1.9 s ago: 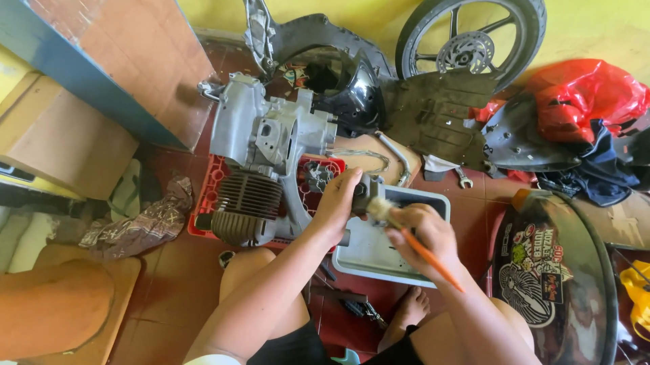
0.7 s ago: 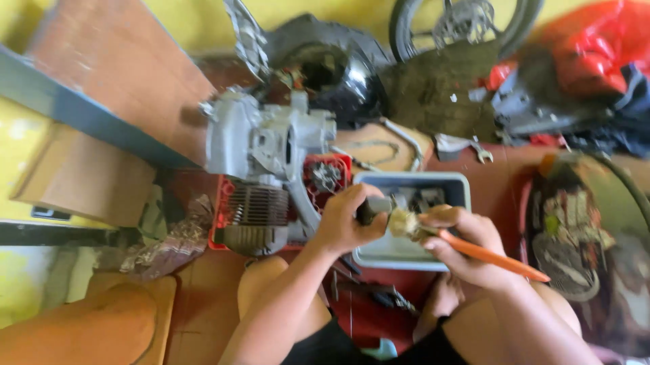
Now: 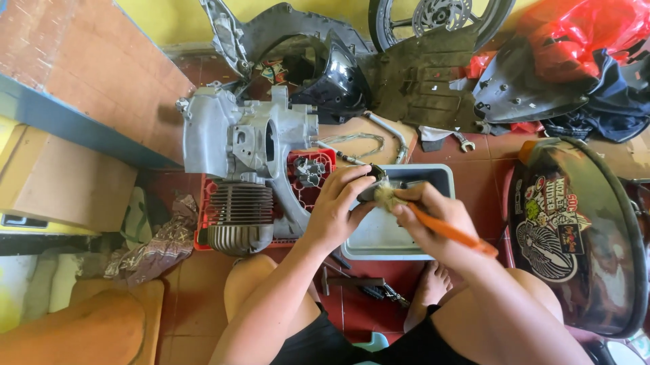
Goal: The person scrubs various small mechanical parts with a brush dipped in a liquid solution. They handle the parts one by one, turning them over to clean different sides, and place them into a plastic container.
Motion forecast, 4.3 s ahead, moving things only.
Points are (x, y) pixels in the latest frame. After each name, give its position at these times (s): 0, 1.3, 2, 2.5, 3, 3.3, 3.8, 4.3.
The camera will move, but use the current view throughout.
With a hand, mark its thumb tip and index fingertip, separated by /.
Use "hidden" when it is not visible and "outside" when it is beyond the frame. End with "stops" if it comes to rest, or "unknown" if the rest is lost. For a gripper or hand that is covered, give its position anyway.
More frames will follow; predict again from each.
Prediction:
orange-handled paintbrush: (432, 221) (444, 200) (441, 207) (454, 204) (435, 212) (449, 207) (439, 211) (443, 214)
right hand: (398, 206)/(401, 197) (414, 185)/(408, 180) (411, 189)/(403, 190) (424, 184)/(422, 178) (401, 198)/(398, 195) (419, 185)/(417, 180) (405, 194)/(406, 189) (407, 196)/(407, 192)

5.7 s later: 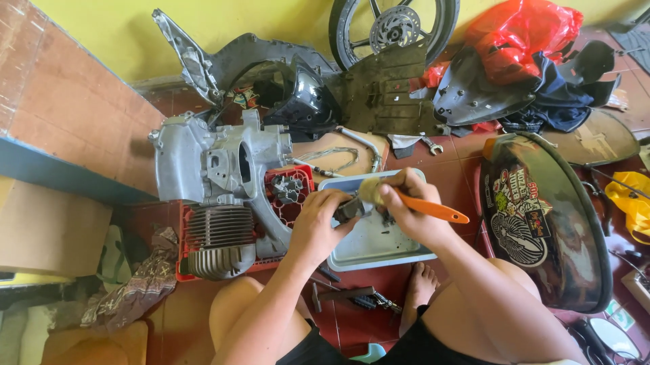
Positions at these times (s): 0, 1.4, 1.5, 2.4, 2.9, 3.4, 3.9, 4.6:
orange-handled paintbrush: (412, 203) (385, 237) (395, 219) (388, 209) (399, 198) (414, 189) (418, 188) (415, 200)
left hand: (355, 219)/(350, 198) (350, 224)/(350, 180) (355, 225)/(351, 178) (363, 222)/(355, 175) (370, 222)/(353, 173) (352, 209)/(343, 183) (354, 209)/(345, 189) (357, 212)/(346, 194)
right hand: (382, 189)/(383, 189) (353, 234)/(355, 222) (361, 218)/(364, 212) (363, 205)/(358, 194) (364, 200)/(364, 180) (411, 175)/(392, 151) (398, 179)/(387, 167) (397, 182)/(387, 188)

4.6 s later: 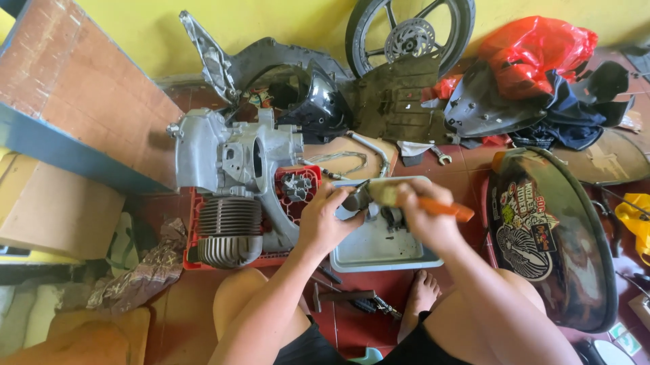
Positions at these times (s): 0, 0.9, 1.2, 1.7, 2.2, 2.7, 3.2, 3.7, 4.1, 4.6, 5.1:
orange-handled paintbrush: (421, 203) (427, 208) (434, 204) (425, 210) (423, 207) (425, 203) (452, 184) (431, 205) (428, 206) (411, 214) (400, 228)
small grey metal housing: (361, 200) (356, 194) (355, 188) (354, 188) (359, 197) (360, 203) (357, 190) (366, 193) (367, 199) (365, 209) (356, 212)
left hand: (364, 213)/(354, 194) (366, 211)/(349, 189) (361, 200)/(345, 176) (361, 202)/(348, 181) (360, 210)/(356, 191) (362, 216)/(356, 197) (356, 199)/(356, 194) (358, 195)/(358, 202) (354, 204)/(361, 209) (381, 228)/(360, 178) (373, 221)/(365, 188)
right hand: (405, 184)/(394, 190) (404, 188)/(396, 184) (411, 187)/(405, 183) (400, 195)/(396, 193) (401, 194)/(392, 197) (403, 189)/(398, 189) (434, 166)/(431, 163) (406, 192)/(406, 193) (403, 188)/(403, 181) (385, 204)/(377, 200) (382, 227)/(380, 209)

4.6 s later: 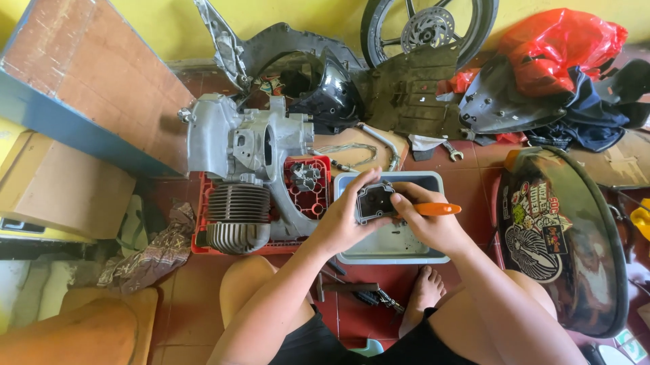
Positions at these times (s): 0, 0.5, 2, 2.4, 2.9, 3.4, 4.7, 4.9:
orange-handled paintbrush: (421, 209) (410, 222) (445, 203) (422, 220) (418, 210) (423, 208) (418, 213) (404, 228)
small grey metal housing: (375, 202) (365, 204) (380, 213) (376, 212) (374, 220) stops
left hand: (390, 221)/(372, 170) (382, 214)/(376, 181) (384, 213)/(375, 195) (385, 223)/(376, 193) (375, 229)/(376, 204) (377, 231)/(374, 204) (383, 229)/(378, 203) (381, 228)/(375, 204)
right hand: (396, 198)/(388, 194) (392, 220)/(390, 203) (419, 188)/(424, 206) (390, 210)/(394, 206) (384, 207)/(389, 215) (386, 208)/(392, 210) (378, 214)/(383, 216) (373, 222)/(377, 220)

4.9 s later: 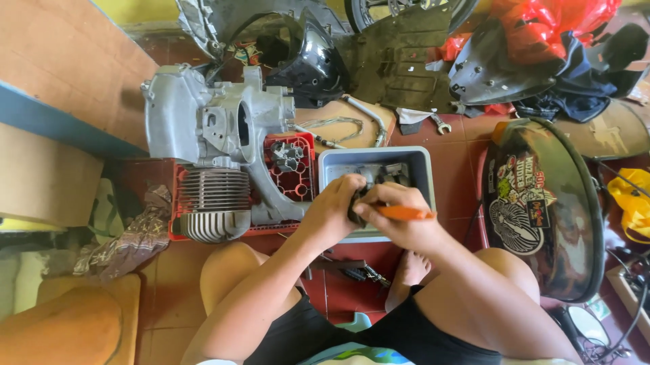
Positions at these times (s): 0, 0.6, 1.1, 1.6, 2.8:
orange-handled paintbrush: (395, 212) (447, 187) (408, 221) (456, 173) (416, 203)
small grey metal housing: (360, 205) (366, 197) (361, 205) (363, 204) (362, 185)
left hand: (371, 211)/(364, 187) (371, 208)/(367, 181) (374, 206)/(366, 195) (370, 211)/(365, 188) (373, 197)/(357, 159)
right hand: (362, 207)/(366, 204) (411, 175)/(416, 185) (372, 205)/(380, 208) (437, 155)/(426, 174) (389, 191)/(398, 177)

